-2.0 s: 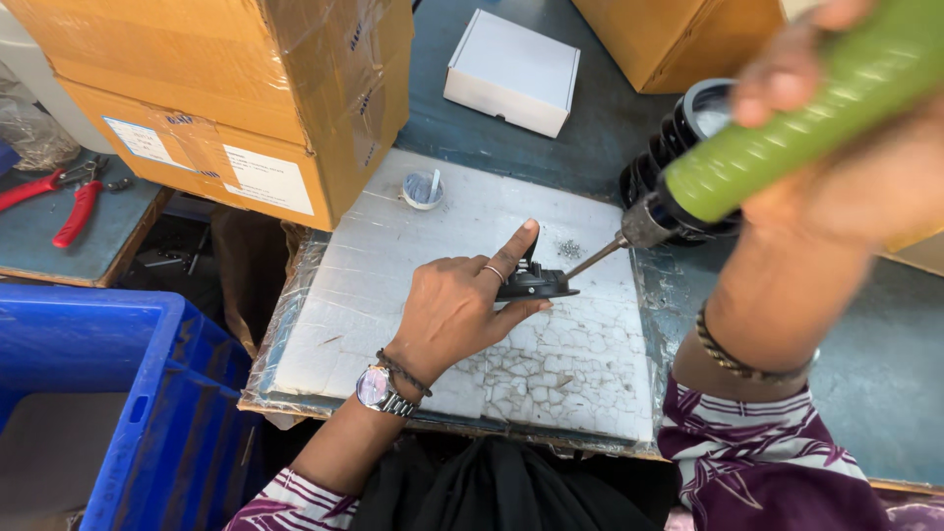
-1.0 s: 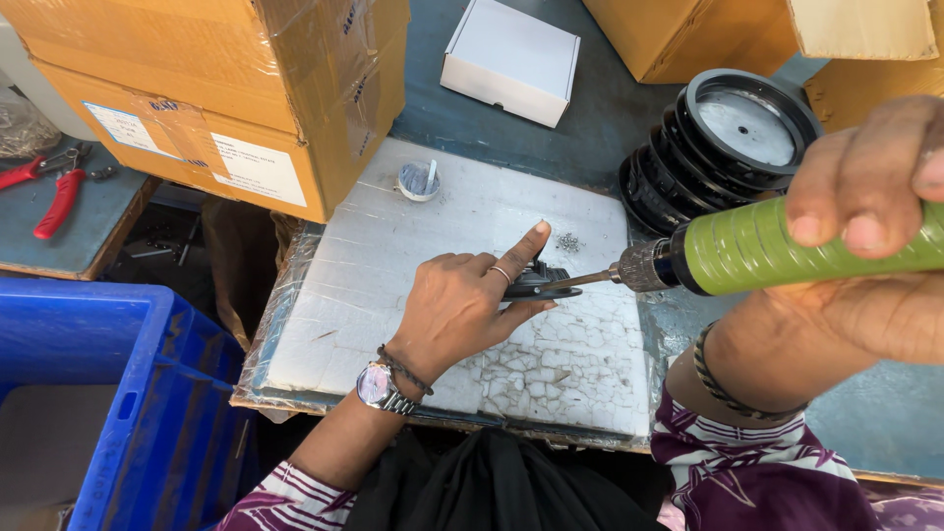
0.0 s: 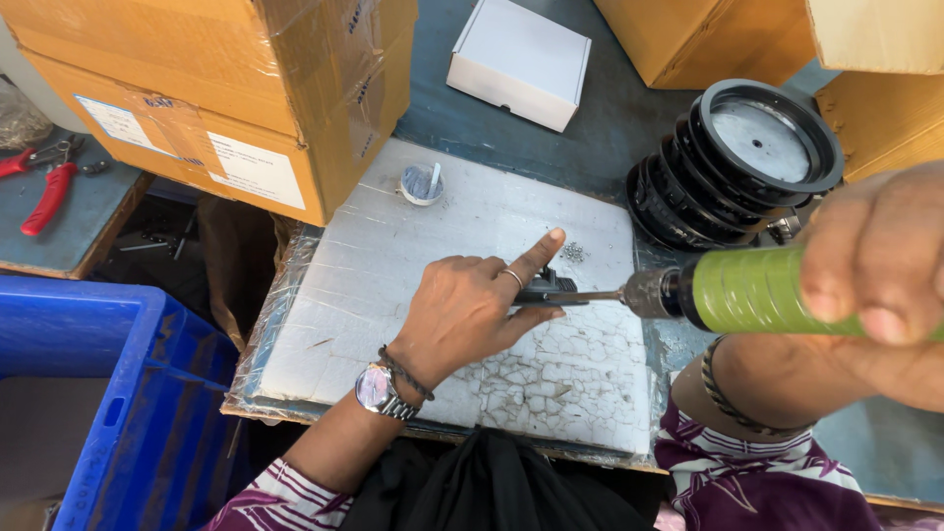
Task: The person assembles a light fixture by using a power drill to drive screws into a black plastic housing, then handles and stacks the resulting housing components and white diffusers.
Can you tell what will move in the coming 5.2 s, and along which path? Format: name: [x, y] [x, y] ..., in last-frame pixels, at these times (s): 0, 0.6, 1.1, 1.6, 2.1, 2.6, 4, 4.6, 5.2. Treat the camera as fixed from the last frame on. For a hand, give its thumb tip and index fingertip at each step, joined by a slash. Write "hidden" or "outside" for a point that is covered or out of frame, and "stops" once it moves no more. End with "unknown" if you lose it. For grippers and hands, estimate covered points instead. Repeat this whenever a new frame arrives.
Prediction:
green electric screwdriver: [782, 291] [796, 128] [746, 127] [613, 72] [613, 72] [613, 72] [793, 309] [761, 338] [790, 158]
round black light housing: [531, 291] [533, 285] [533, 283] [508, 277] [522, 261] [525, 322] [534, 318] stops
left hand: [555, 318]/[555, 225] [557, 312]/[560, 226] [553, 310]/[553, 228] [517, 304]/[491, 226] [469, 274]/[414, 195] [549, 356]/[540, 241] [551, 348]/[547, 246] [559, 349]/[557, 251] [554, 341]/[554, 246]
right hand: [879, 323]/[943, 305] outside/[827, 66] [691, 148]/[668, 165] [626, 202]/[593, 232] [573, 266]/[576, 223] [552, 289]/[554, 302] [938, 308]/[902, 294] [899, 360]/[869, 337] [712, 158]/[714, 139]

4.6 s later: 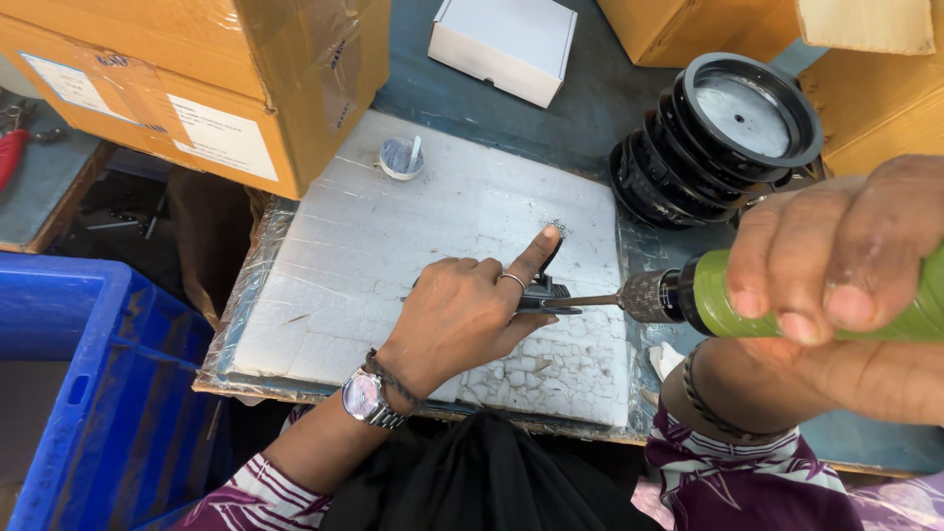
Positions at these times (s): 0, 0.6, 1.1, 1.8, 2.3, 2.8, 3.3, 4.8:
green electric screwdriver: [774, 295] [799, 118] [828, 0] stops
round black light housing: [527, 298] [512, 288] [477, 289] [460, 262] [460, 282] [480, 288] [475, 290] [440, 297]
left hand: [548, 326]/[549, 226] [544, 318]/[546, 221] [516, 322]/[488, 241] [495, 319]/[470, 256] [485, 337]/[460, 285] [527, 354]/[503, 286] [517, 353]/[493, 288] [462, 372]/[426, 310]
right hand: [894, 330]/[864, 308] [709, 131]/[711, 112] [623, 255]/[626, 233] [564, 306]/[559, 278] [545, 312]/[582, 280] [566, 313]/[614, 291] [573, 311]/[613, 299] [541, 323]/[567, 299]

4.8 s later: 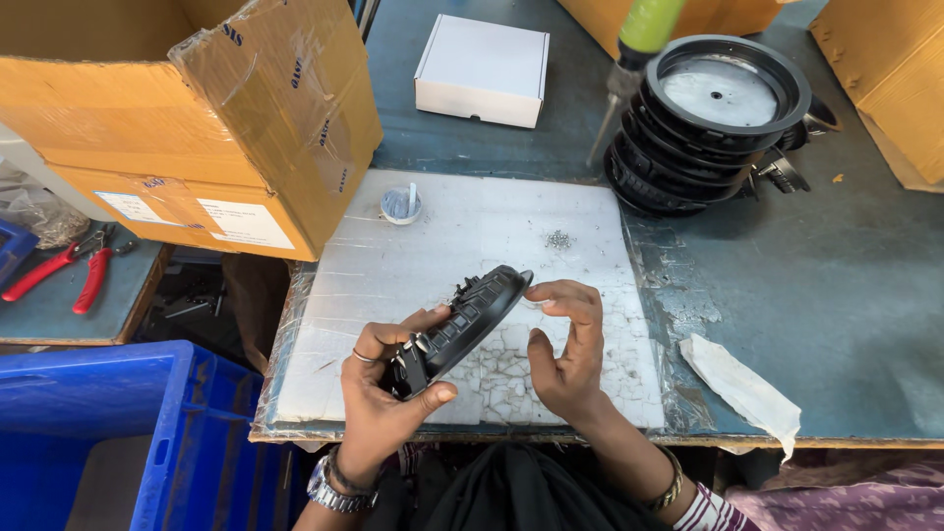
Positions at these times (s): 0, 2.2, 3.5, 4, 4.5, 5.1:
round black light housing: [460, 327] [455, 298] [738, 243] stops
left hand: [457, 393]/[418, 343] [388, 304]/[396, 288] [438, 329]/[445, 320] [445, 333]/[446, 322] [450, 341]/[450, 331] [453, 343]/[453, 334]
right hand: [539, 335]/[547, 308] [322, 91]/[312, 58] [797, 300]/[814, 287] [737, 337]/[737, 317] [693, 379]/[689, 358] [673, 373]/[667, 354]

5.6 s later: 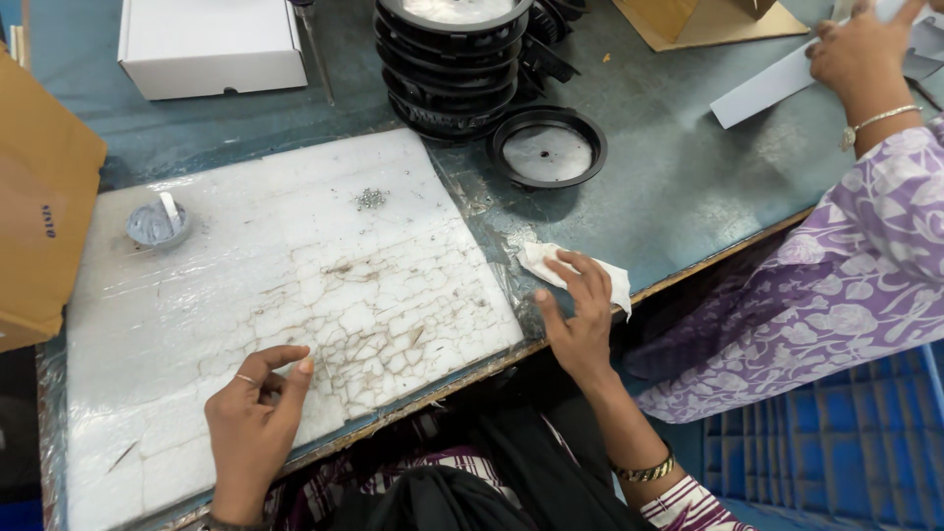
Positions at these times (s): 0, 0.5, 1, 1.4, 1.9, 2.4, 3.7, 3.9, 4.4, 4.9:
left hand: [306, 361]/[298, 354] [328, 357]/[314, 350] [302, 345]/[298, 344] [298, 375]/[295, 370] [290, 379]/[293, 372] [293, 372]/[303, 385] [318, 384]/[315, 380] stops
right hand: [539, 292]/[547, 265] [529, 327]/[530, 285] [547, 278]/[569, 245] [554, 293]/[572, 264] [551, 318]/[571, 281] [458, 443]/[451, 429] [396, 447]/[395, 431] [399, 445]/[391, 428] [399, 443]/[384, 415] [394, 449]/[390, 432]

